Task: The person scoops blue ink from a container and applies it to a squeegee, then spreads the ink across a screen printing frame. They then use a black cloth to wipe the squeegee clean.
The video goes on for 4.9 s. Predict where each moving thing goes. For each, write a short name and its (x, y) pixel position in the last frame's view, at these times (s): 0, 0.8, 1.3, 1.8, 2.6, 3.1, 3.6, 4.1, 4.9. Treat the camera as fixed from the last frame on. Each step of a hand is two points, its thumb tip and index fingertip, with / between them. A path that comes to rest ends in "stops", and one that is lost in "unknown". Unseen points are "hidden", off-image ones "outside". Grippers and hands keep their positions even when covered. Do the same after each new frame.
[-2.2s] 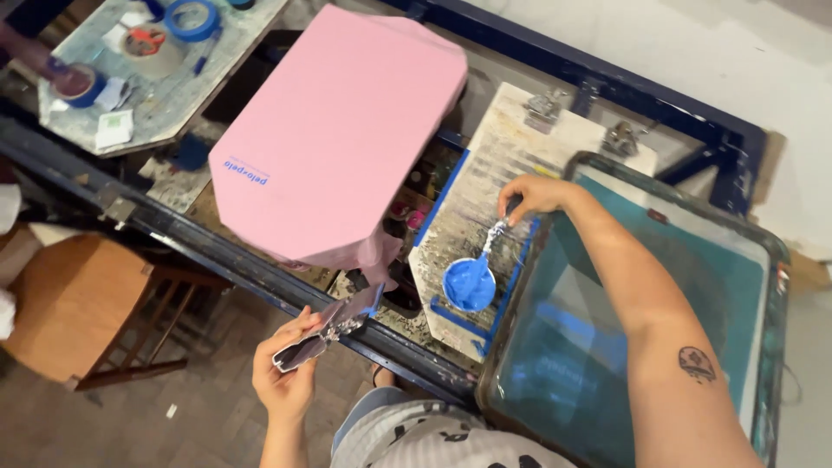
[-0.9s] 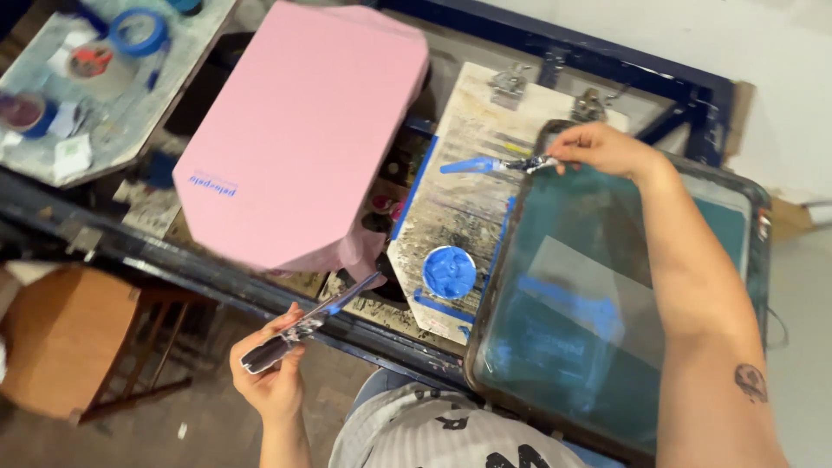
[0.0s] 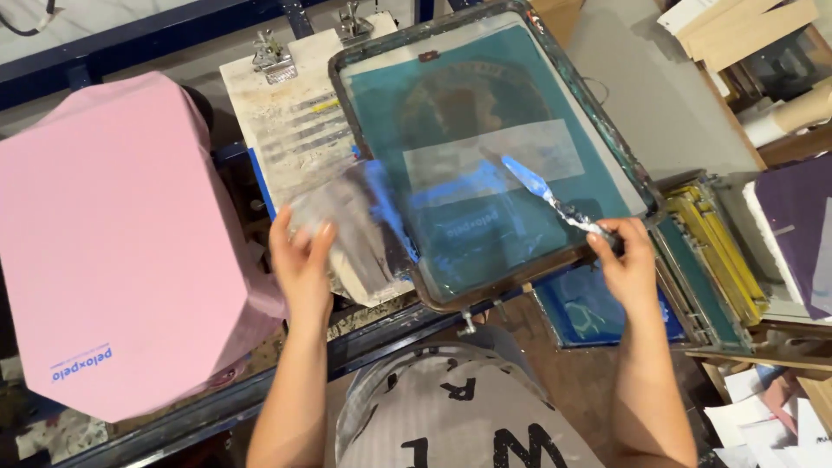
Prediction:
metal-handled squeegee: (354, 227) (443, 188) (456, 187) stops
palette knife: (556, 204) (552, 245) stops
cup of blue ink: (357, 251) (357, 251) (357, 251) (357, 251) (357, 251) (357, 251) (357, 251) (357, 251) (323, 231)
maroon plastic bottle: outside outside outside outside outside outside (412, 299) (492, 205) (496, 221)
left hand: (327, 224)/(291, 203) (469, 148)/(465, 146) (483, 176)/(481, 156) (330, 371)/(319, 358) outside outside (47, 461)/(26, 463) (366, 317)/(303, 268) (346, 266)/(270, 214)
right hand: (588, 234)/(598, 224) (648, 251)/(597, 223) (647, 205)/(595, 199) (466, 230)/(478, 224) outside outside (367, 303)/(384, 251) (492, 239)/(466, 209) (488, 248)/(482, 211)

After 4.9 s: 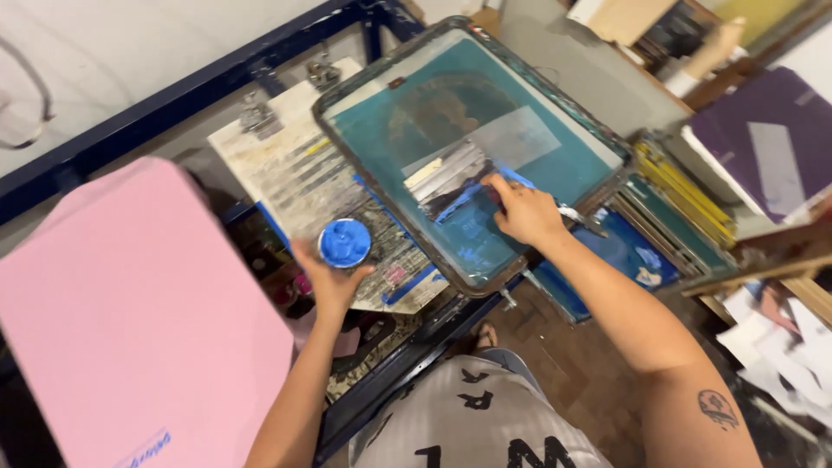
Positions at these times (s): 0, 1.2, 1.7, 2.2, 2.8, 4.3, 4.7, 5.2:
palette knife: (562, 209) (562, 209) (562, 209) (562, 209) (562, 209) (541, 200) stops
maroon plastic bottle: (497, 194) (524, 199) (514, 214) (496, 221) (566, 197) (576, 201) (570, 192) (558, 171)
left hand: (372, 273)/(291, 242) (369, 320)/(369, 315) (368, 319)/(369, 315) (370, 320)/(369, 315) (367, 318)/(367, 314) (591, 247)/(593, 245) (587, 252)/(590, 248) (593, 260)/(597, 257)
right hand: (500, 215)/(485, 185) (524, 214)/(515, 182) (517, 230)/(506, 200) (502, 238)/(484, 210) (569, 208)/(557, 180) (589, 210)/(564, 191) (584, 201)/(557, 181) (573, 179)/(545, 164)

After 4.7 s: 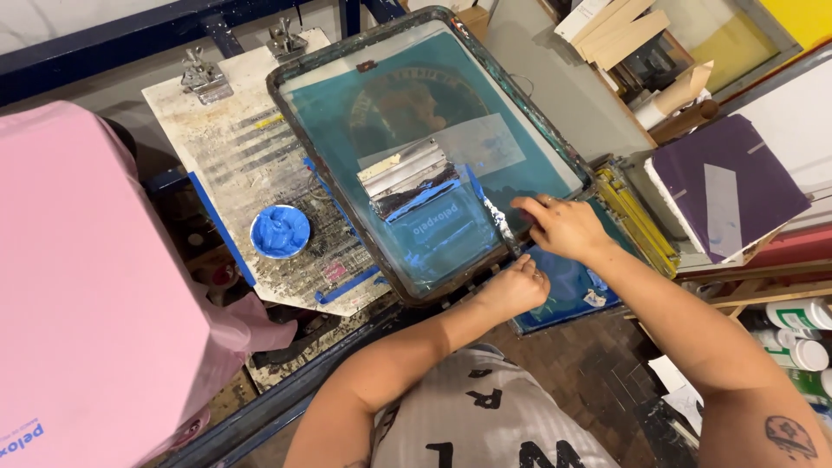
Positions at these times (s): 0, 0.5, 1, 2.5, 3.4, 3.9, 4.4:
cup of blue ink: (279, 231) (279, 231) (279, 231) (279, 231) (235, 167) (228, 135) (223, 124)
maroon plastic bottle: (525, 214) (517, 192) (505, 173) (459, 190) (335, 219) (275, 202) (230, 192)
left hand: (536, 277)/(538, 274) (540, 285)/(545, 283) (547, 285)/(549, 285) (300, 307)/(298, 296) (261, 189)/(174, 153) (252, 163)/(163, 125) (191, 221)/(149, 201)
right hand: (538, 226)/(514, 202) (530, 202)/(504, 182) (514, 190)/(491, 165) (469, 217)/(444, 186) (312, 228)/(332, 166) (241, 213)/(258, 157) (220, 230)/(236, 172)

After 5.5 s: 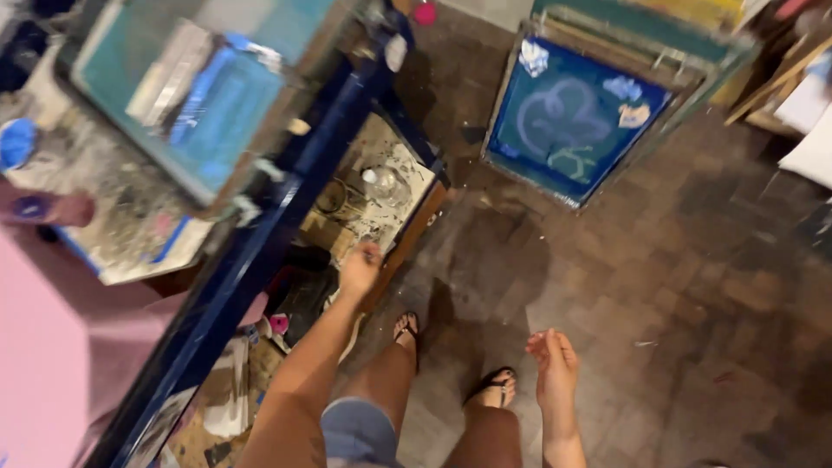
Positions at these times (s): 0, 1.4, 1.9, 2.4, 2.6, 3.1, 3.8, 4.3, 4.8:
bunch of black and beige rags: hidden (277, 162) (261, 142) (309, 167) (336, 181) (437, 233) (156, 262) (113, 254) (65, 249)
left hand: (377, 251)/(377, 252) (282, 162)/(274, 162) (258, 148)/(249, 145) (289, 162)/(272, 156) (333, 158)/(317, 153) (437, 193)/(437, 194) (131, 245)/(158, 238) (125, 248)/(79, 248) (133, 251)/(106, 236)

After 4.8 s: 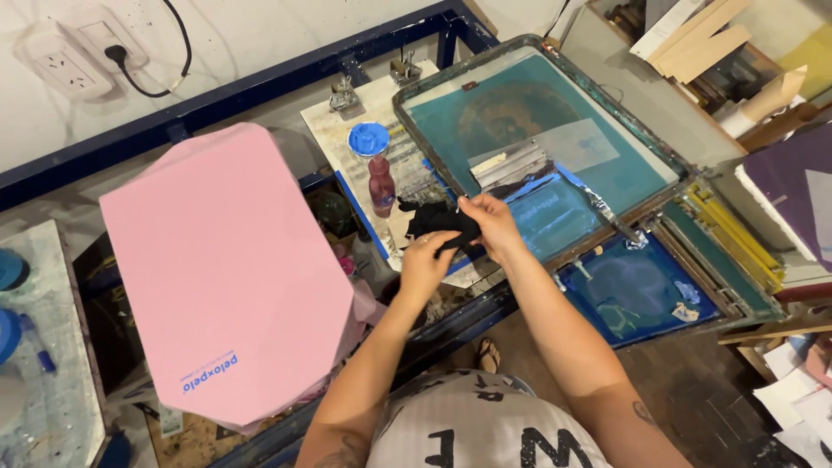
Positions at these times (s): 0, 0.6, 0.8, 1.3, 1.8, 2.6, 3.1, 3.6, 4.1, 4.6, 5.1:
bunch of black and beige rags: (432, 225) (419, 272) (420, 273) (427, 232) stops
small black cloth: hidden (434, 226) (430, 222) (468, 238) (483, 262) (537, 270) (510, 290) (532, 264) (530, 267) (517, 253) (563, 265)
left hand: (460, 247)/(460, 231) (410, 199)/(422, 202) (401, 194)/(413, 198) (452, 218)/(456, 211) (473, 241)/(474, 223) (514, 266)/(495, 243) (484, 264)/(487, 262) (518, 263)/(499, 230) (516, 273)/(517, 256) (512, 233)/(505, 226) (538, 214)/(536, 209)
right hand: (461, 197)/(469, 209) (453, 225)/(466, 199) (456, 235)/(461, 205) (491, 216)/(488, 214) (494, 269)/(488, 245) (526, 272)/(544, 272) (514, 297)/(529, 288) (554, 258)/(553, 255) (537, 276)/(548, 261) (542, 261)/(537, 257) (581, 271)/(576, 266)

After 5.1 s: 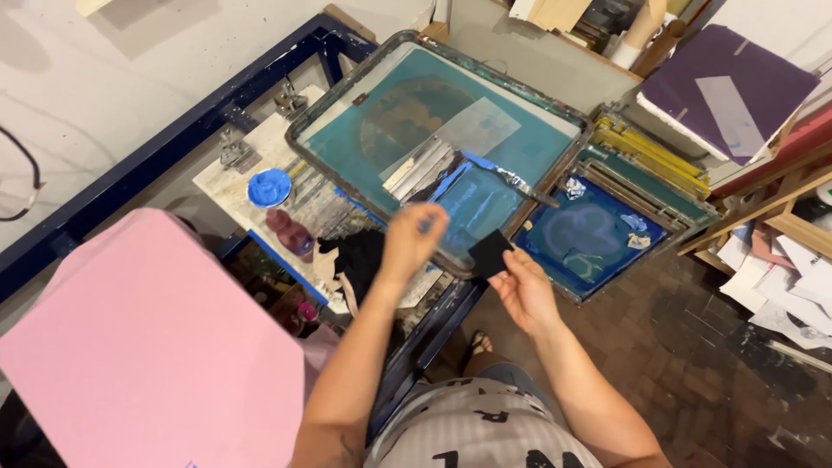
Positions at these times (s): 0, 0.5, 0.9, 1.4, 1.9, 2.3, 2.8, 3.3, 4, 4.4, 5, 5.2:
metal-handled squeegee: (426, 173) (434, 173) (423, 160) (423, 155) (420, 151) (424, 155) (413, 157) (404, 166) (405, 168) (399, 165) (430, 168) (429, 167)
small black cloth: (490, 255) (586, 219) (518, 149) (437, 109) (435, 115) (446, 130) (445, 166) (448, 178) (454, 185) (465, 191) (444, 133) (438, 130)
left hand: (447, 216)/(444, 211) (435, 179)/(407, 168) (427, 160)/(406, 158) (417, 146)/(407, 154) (412, 140)/(406, 149) (413, 144)/(406, 152) (393, 153)/(388, 160) (380, 164)/(379, 173) (381, 167)/(381, 177) (378, 163)/(376, 173) (420, 156)/(414, 165) (419, 156)/(413, 164)
right hand: (508, 255)/(503, 252) (602, 218)/(597, 213) (531, 141)/(527, 135) (448, 113)/(434, 102) (445, 131)/(428, 122) (452, 146)/(434, 136) (454, 184)/(434, 176) (458, 194)/(437, 191) (464, 195)/(447, 193) (478, 183)/(467, 180) (445, 124)/(439, 116) (444, 122)/(436, 120)

